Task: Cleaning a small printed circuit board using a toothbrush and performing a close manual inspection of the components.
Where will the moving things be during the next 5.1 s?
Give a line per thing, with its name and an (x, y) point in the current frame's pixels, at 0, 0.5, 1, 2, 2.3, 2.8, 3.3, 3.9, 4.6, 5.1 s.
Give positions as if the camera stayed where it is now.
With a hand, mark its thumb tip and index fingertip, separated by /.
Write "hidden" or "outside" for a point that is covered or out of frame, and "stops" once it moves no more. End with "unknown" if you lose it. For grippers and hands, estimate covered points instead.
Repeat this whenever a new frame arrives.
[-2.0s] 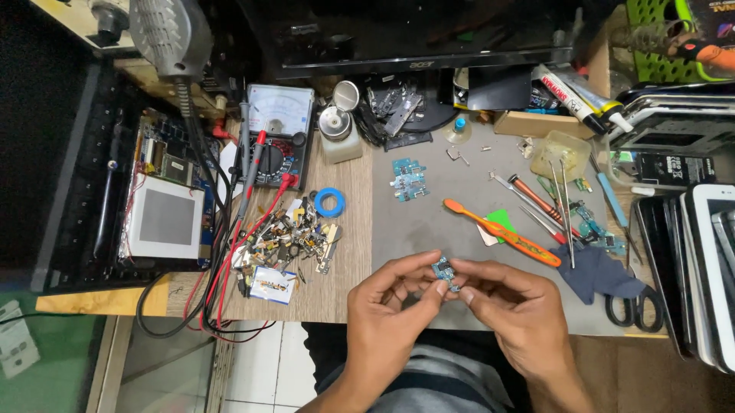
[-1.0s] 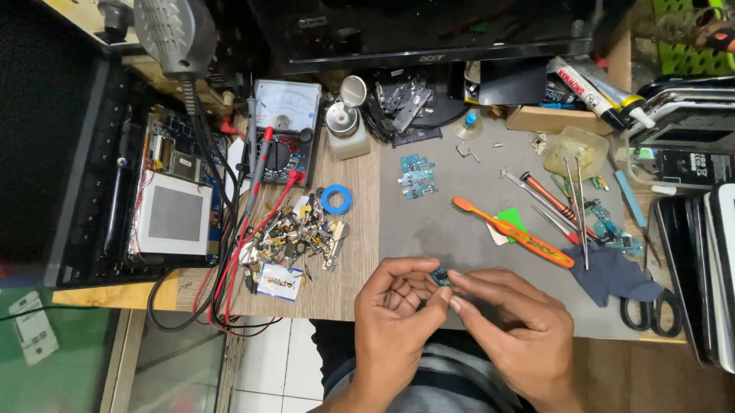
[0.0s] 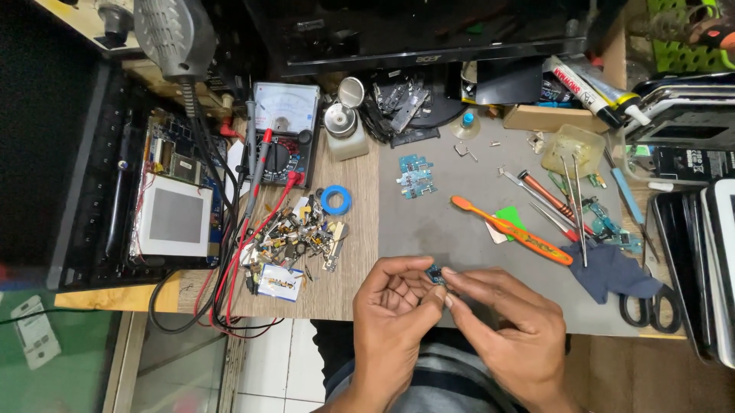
small blue circuit board: (435, 275) (446, 270) (442, 271) (435, 273) (436, 273) (437, 273) (449, 272) (451, 272) (452, 275) (454, 279)
left hand: (443, 288)/(430, 263) (445, 284)/(440, 254) (446, 284)/(437, 256) (442, 288)/(430, 261) (440, 288)/(430, 261) (444, 288)/(432, 262) (441, 278)/(441, 254) (445, 283)/(440, 258) (444, 281)/(440, 257) (447, 284)/(447, 262)
right hand: (452, 295)/(446, 275) (454, 298)/(458, 265) (451, 295)/(454, 266) (447, 300)/(446, 270) (447, 301)/(446, 269) (450, 300)/(449, 270) (462, 298)/(463, 262) (466, 292)/(464, 280) (466, 298)/(464, 285) (468, 302)/(474, 293)

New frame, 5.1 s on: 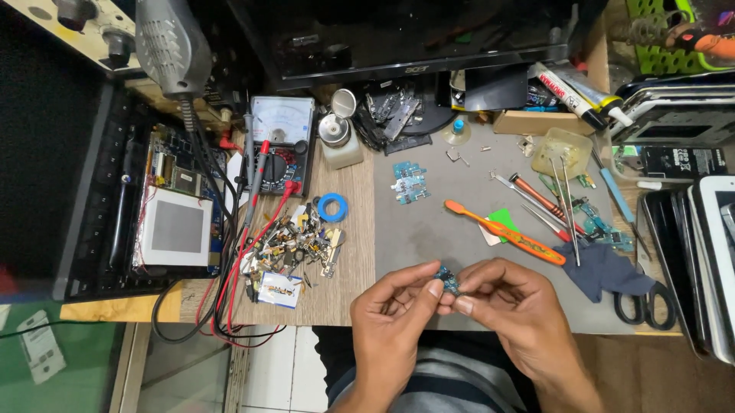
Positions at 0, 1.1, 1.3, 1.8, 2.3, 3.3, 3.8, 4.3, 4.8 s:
left hand: (439, 286)/(439, 264) (453, 294)/(450, 279) (454, 296)/(453, 279) (449, 295)/(447, 280) (450, 295)/(449, 278) (447, 292)/(443, 276) (442, 287)/(438, 271) (437, 280)/(437, 255) (432, 275)/(433, 255)
right hand: (461, 303)/(466, 294) (475, 281)/(475, 275) (475, 283)/(477, 279) (471, 288)/(473, 283) (473, 289)/(471, 285) (469, 291)/(467, 283) (456, 287)/(457, 280) (467, 286)/(460, 272) (462, 296)/(459, 266)

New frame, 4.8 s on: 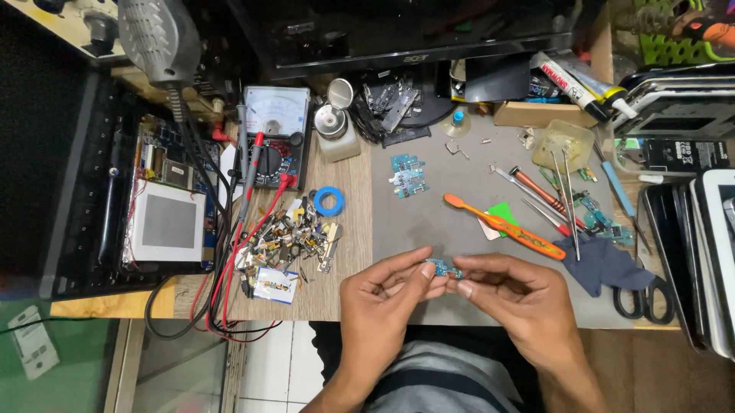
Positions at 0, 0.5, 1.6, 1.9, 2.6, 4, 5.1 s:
small blue circuit board: (444, 268) (444, 267) (443, 267) (438, 263) (421, 259) (450, 266) (447, 269)
left hand: (430, 270)/(431, 250) (425, 267)/(435, 262) (425, 270)/(437, 264) (433, 273)/(434, 261) (417, 261)/(422, 245) (438, 276)/(447, 258) (435, 279)/(443, 254)
right hand: (460, 291)/(458, 261) (466, 274)/(457, 266) (469, 267)/(458, 270) (460, 269)/(448, 270) (562, 198)/(570, 190) (475, 271)/(471, 255) (468, 282)/(473, 262)

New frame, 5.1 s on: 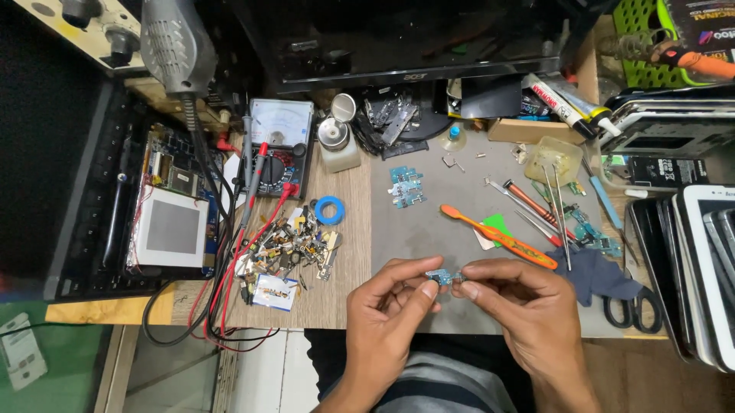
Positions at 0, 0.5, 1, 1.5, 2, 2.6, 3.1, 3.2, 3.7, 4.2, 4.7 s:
small blue circuit board: (443, 276) (445, 275) (453, 283) (461, 282) (469, 287) (466, 290) (457, 289) (455, 288) (454, 288) (431, 279) (410, 253)
left hand: (432, 285)/(440, 262) (434, 286)/(441, 260) (441, 286)/(447, 281) (460, 295)/(455, 284) (468, 301)/(465, 289) (464, 299)/(460, 284) (438, 287)/(443, 286) (437, 285)/(443, 287) (438, 286)/(444, 287) (417, 273)/(421, 281) (396, 262)/(396, 245)
right hand: (463, 290)/(469, 271) (464, 287)/(468, 268) (470, 284)/(468, 276) (471, 285)/(473, 274) (475, 288)/(477, 284) (473, 288)/(471, 288) (472, 287)/(456, 278) (472, 285)/(456, 277) (472, 285)/(463, 274) (442, 290)/(441, 276) (426, 265)/(429, 254)

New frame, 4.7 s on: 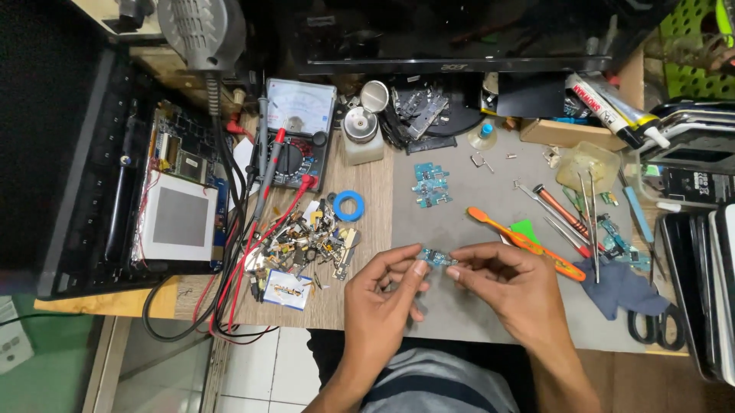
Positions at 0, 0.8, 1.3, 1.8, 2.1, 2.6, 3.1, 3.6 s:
small blue circuit board: (435, 258) (438, 247) (429, 253) (432, 238) (433, 229) (436, 216) (435, 213) (440, 209)
left hand: (423, 268)/(421, 248) (427, 252)/(428, 233) (423, 256)/(428, 234) (423, 249)/(417, 224) (428, 259)/(425, 242) (437, 267)/(433, 257) stops
right hand: (451, 271)/(454, 259) (452, 268)/(452, 256) (445, 270)/(448, 257) (457, 232)/(455, 220) (450, 243)/(443, 225) (448, 223)/(444, 209) (446, 219)/(449, 200) (453, 217)/(455, 200)

